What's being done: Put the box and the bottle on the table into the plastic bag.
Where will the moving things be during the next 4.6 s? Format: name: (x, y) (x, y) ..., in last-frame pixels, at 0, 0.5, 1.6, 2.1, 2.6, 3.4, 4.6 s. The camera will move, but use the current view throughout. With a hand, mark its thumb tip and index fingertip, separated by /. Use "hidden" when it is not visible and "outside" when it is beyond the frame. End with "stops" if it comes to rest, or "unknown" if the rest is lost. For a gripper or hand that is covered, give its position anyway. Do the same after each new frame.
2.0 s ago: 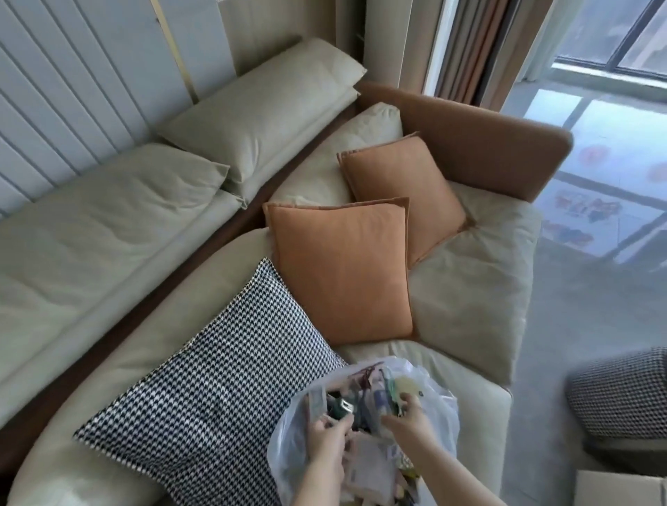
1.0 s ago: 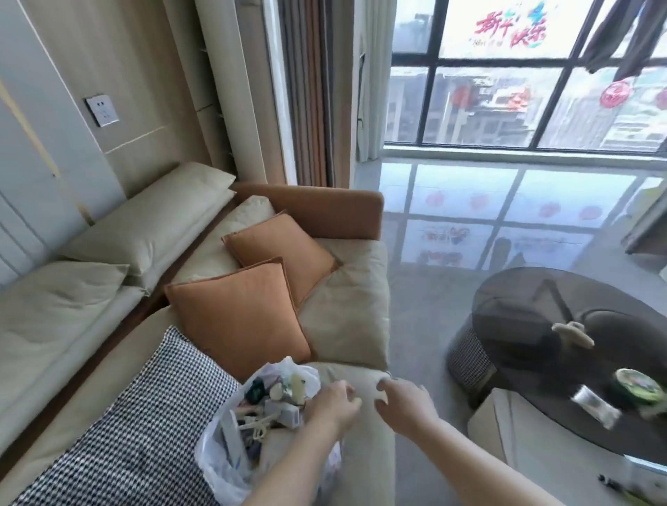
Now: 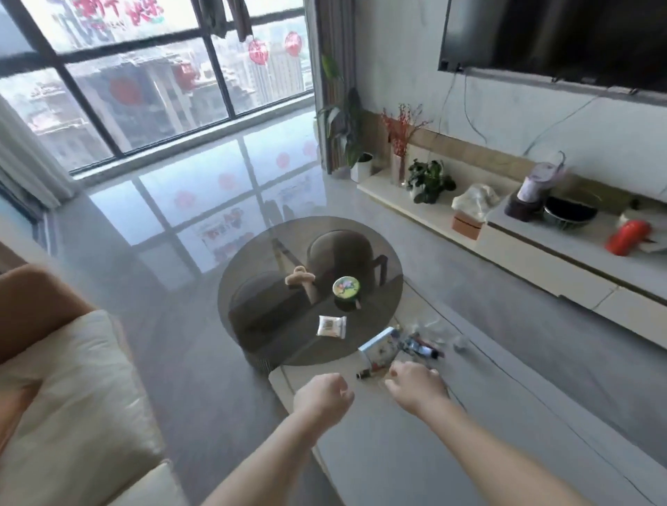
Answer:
light blue tampon box: (379, 347) (379, 347) (384, 351) (368, 356) (297, 410) outside outside
white remote control: (396, 369) (396, 369) (405, 372) (407, 368) (353, 409) outside outside
left hand: (350, 386)/(348, 387) (376, 342)/(375, 344) (378, 358)/(370, 355) (366, 369)/(357, 370) (297, 430)/(298, 437) outside outside
right hand: (387, 374)/(393, 372) (416, 354)/(420, 358) (398, 378)/(403, 382) (408, 357)/(411, 361) (342, 419)/(348, 414) outside outside

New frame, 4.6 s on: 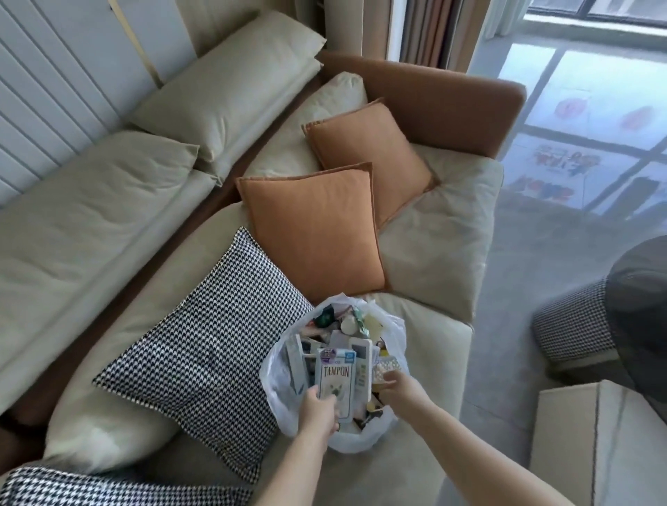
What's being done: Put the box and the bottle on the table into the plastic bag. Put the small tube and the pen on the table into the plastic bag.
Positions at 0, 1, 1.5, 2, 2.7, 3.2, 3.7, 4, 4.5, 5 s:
light blue tampon box: (336, 384) (388, 409) stops
left hand: (331, 399)/(323, 383) outside outside outside outside outside outside outside outside outside
right hand: (383, 394)/(382, 378) outside outside outside outside outside outside outside outside outside

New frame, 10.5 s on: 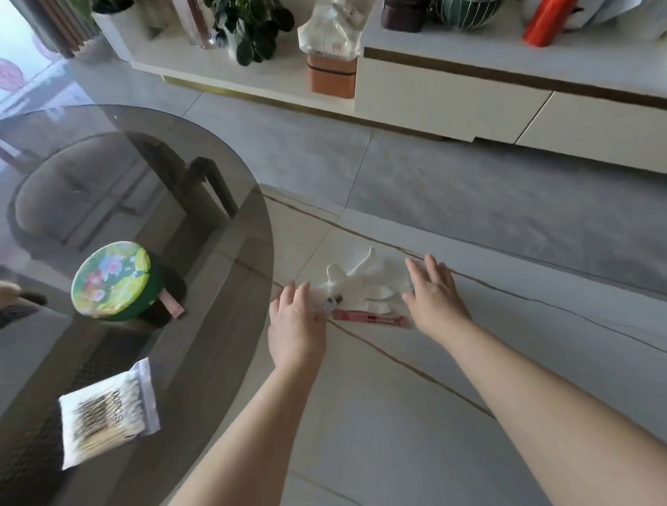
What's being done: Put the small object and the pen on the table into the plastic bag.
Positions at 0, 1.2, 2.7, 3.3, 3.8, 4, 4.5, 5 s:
white rubber glove: (349, 285) (314, 330) hidden hidden hidden hidden hidden hidden
slim red stick packet: (369, 317) (391, 345) hidden hidden hidden hidden hidden hidden
left hand: (318, 305)/(305, 277) (319, 363)/(312, 355) unknown
right hand: (406, 286)/(408, 252) (395, 358)/(402, 361) unknown

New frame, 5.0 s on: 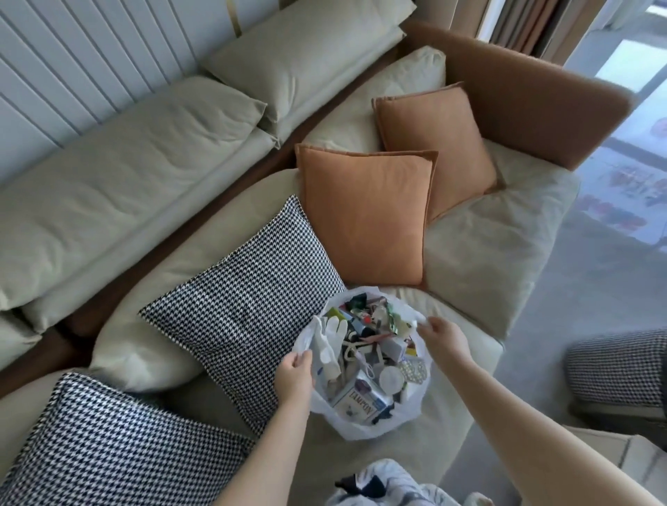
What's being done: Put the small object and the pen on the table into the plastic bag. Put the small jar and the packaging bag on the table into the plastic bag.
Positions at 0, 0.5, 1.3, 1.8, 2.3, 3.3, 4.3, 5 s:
white plastic bag: (363, 363) (378, 358) (367, 349) stops
left hand: (307, 351)/(312, 362) (316, 351)/(321, 367) (456, 373)/(449, 350) outside outside outside outside outside
right hand: (421, 325)/(418, 332) (451, 318)/(448, 310) (517, 388)/(519, 367) outside outside outside outside outside

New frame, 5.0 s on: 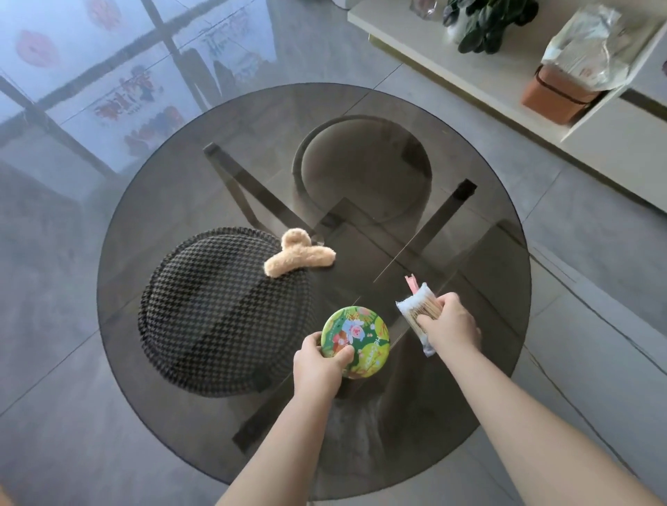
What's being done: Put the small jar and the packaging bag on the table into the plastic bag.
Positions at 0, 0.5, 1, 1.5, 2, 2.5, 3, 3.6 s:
bag of cotton swabs: (422, 315) (358, 300) (310, 280) (354, 386) hidden hidden hidden hidden
round green floral tin: (355, 341) (298, 347) (285, 350) (278, 445) hidden hidden hidden hidden
small pink clip: (413, 285) (342, 278) (303, 258) (333, 341) outside hidden hidden hidden
fluffy beige hair claw: (298, 255) (298, 255) (303, 259) (328, 349) outside hidden hidden hidden
left hand: (351, 346)/(328, 334) (300, 353)/(274, 353) (285, 357)/(264, 357) (281, 455)/(258, 453) unknown
right hand: (419, 312)/(435, 307) (356, 309)/(357, 303) (304, 286)/(311, 275) (341, 401)/(344, 364) unknown

